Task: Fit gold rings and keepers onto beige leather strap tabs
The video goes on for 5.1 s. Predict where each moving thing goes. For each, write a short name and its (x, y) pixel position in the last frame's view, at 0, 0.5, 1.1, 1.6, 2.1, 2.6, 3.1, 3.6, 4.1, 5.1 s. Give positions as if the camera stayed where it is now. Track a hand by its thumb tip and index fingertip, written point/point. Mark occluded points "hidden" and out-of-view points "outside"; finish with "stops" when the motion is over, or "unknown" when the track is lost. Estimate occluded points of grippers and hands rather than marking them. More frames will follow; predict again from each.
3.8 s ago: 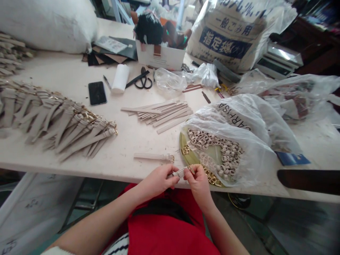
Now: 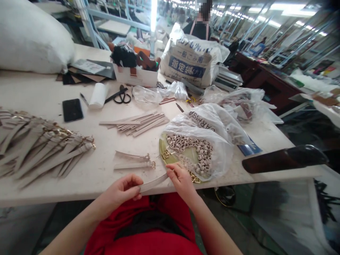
beige leather strap tab: (151, 184) (166, 206) (158, 196) (166, 169) (164, 179) (159, 174) (145, 184) (149, 170) (156, 177) (152, 179)
small beige keeper loop: hidden hidden hidden (180, 165) (172, 175) hidden hidden hidden hidden hidden
gold ring buckle: hidden hidden hidden hidden hidden hidden hidden (158, 168) (163, 179) hidden
left hand: (144, 189)/(140, 186) (167, 206)/(175, 194) (165, 183)/(168, 183) (167, 169)/(166, 176) (163, 182)/(161, 188) (158, 172)/(159, 177) (148, 168)/(148, 173) (157, 167)/(155, 169) (160, 181)/(165, 178) (154, 183)/(155, 186)
right hand: (169, 171)/(166, 168) (172, 172)/(170, 172) (201, 158)/(202, 157) (181, 163)/(179, 158) (171, 178)/(172, 175) (165, 174)/(165, 170) (166, 157)/(165, 159) (161, 169)/(160, 170) (164, 174)/(159, 171) (165, 175)/(166, 169)

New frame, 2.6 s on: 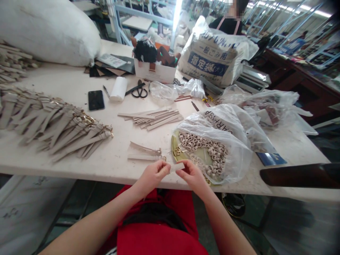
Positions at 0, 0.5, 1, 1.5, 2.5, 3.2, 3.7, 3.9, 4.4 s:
beige leather strap tab: (170, 169) (156, 175) (161, 163) (167, 171) (163, 172) (168, 176) (166, 179) (171, 175) (170, 177)
gold ring buckle: hidden hidden (170, 163) (173, 174) hidden hidden hidden (173, 173) (170, 178)
left hand: (170, 166)/(169, 171) (161, 161)/(159, 165) (169, 161)/(167, 163) (171, 175)/(175, 173) (165, 175)/(165, 179) (172, 177)/(172, 184) (171, 182)/(170, 187) stops
right hand: (176, 169)/(176, 165) (177, 153)/(176, 155) (173, 163)/(171, 165) (175, 169)/(170, 166) (175, 170)/(177, 165) (178, 168)/(174, 164) (175, 170)/(173, 166) (176, 169)/(172, 165) (178, 172)/(174, 178)

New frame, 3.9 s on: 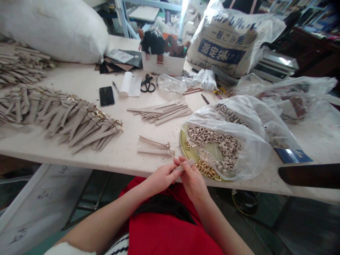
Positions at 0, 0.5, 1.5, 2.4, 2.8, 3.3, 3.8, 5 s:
beige leather strap tab: (180, 168) (178, 170) (180, 165) (180, 162) (177, 165) (175, 169) (177, 171) (177, 179)
gold ring buckle: (182, 166) (178, 171) (178, 164) (177, 164) (177, 164) (182, 165) (187, 167) (190, 178)
left hand: (181, 171)/(178, 179) (179, 172)/(179, 179) (184, 168)/(182, 160) (183, 162)/(180, 169) (176, 166)/(178, 160) (177, 168)/(173, 162) (177, 176)/(180, 171) (178, 182)/(180, 178)
right hand: (185, 162)/(181, 159) (187, 166)/(183, 172) (183, 167)/(182, 169) (187, 159)/(186, 157) (189, 163)/(184, 164) (180, 169)/(176, 168) (182, 167)/(184, 164) (184, 176)/(181, 177)

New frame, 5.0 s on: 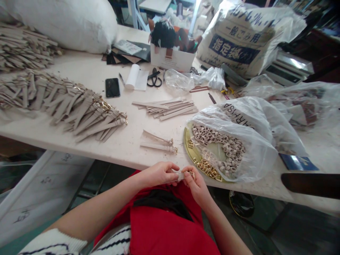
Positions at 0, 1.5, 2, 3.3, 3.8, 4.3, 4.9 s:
beige leather strap tab: (179, 175) (172, 172) (174, 169) hidden hidden hidden hidden
gold ring buckle: (192, 175) (180, 171) hidden hidden hidden hidden hidden
left hand: (180, 178)/(182, 174) (175, 177)/(169, 182) (175, 169)/(170, 177) (77, 98)/(73, 92) (150, 109)/(150, 100) unknown
right hand: (186, 173)/(183, 174) (177, 172)/(173, 168) (180, 165)/(175, 158) (175, 159)/(175, 154) (174, 158)/(172, 154) (175, 158)/(172, 154) (214, 139)/(213, 140)

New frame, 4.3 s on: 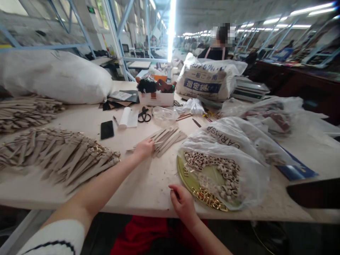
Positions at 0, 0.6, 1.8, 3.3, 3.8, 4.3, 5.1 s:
beige leather strap tab: hidden (175, 212) (180, 192) (160, 208) (164, 206) (166, 197) (171, 204)
gold ring buckle: hidden hidden hidden (187, 177) (177, 194) (178, 200) (180, 208)
right hand: (173, 194)/(169, 189) (208, 163)/(208, 164) (198, 187)/(196, 183) (186, 181)/(187, 182) (178, 196)/(178, 195) (178, 208)/(180, 213) (181, 212)/(181, 204)

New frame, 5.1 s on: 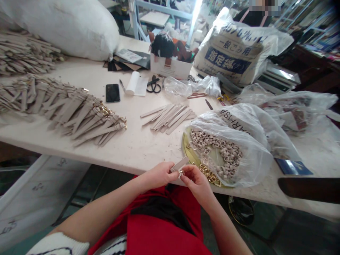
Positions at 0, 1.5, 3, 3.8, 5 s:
beige leather strap tab: (173, 169) (179, 173) (185, 167) (178, 167) (178, 179)
gold ring buckle: (181, 174) (179, 174) (184, 167) (178, 166) hidden
small beige keeper loop: hidden hidden (206, 154) (186, 165) hidden
left hand: (180, 173)/(176, 176) (182, 177)/(180, 181) (187, 170)/(187, 173) (182, 169)/(182, 171) (181, 182)/(175, 181)

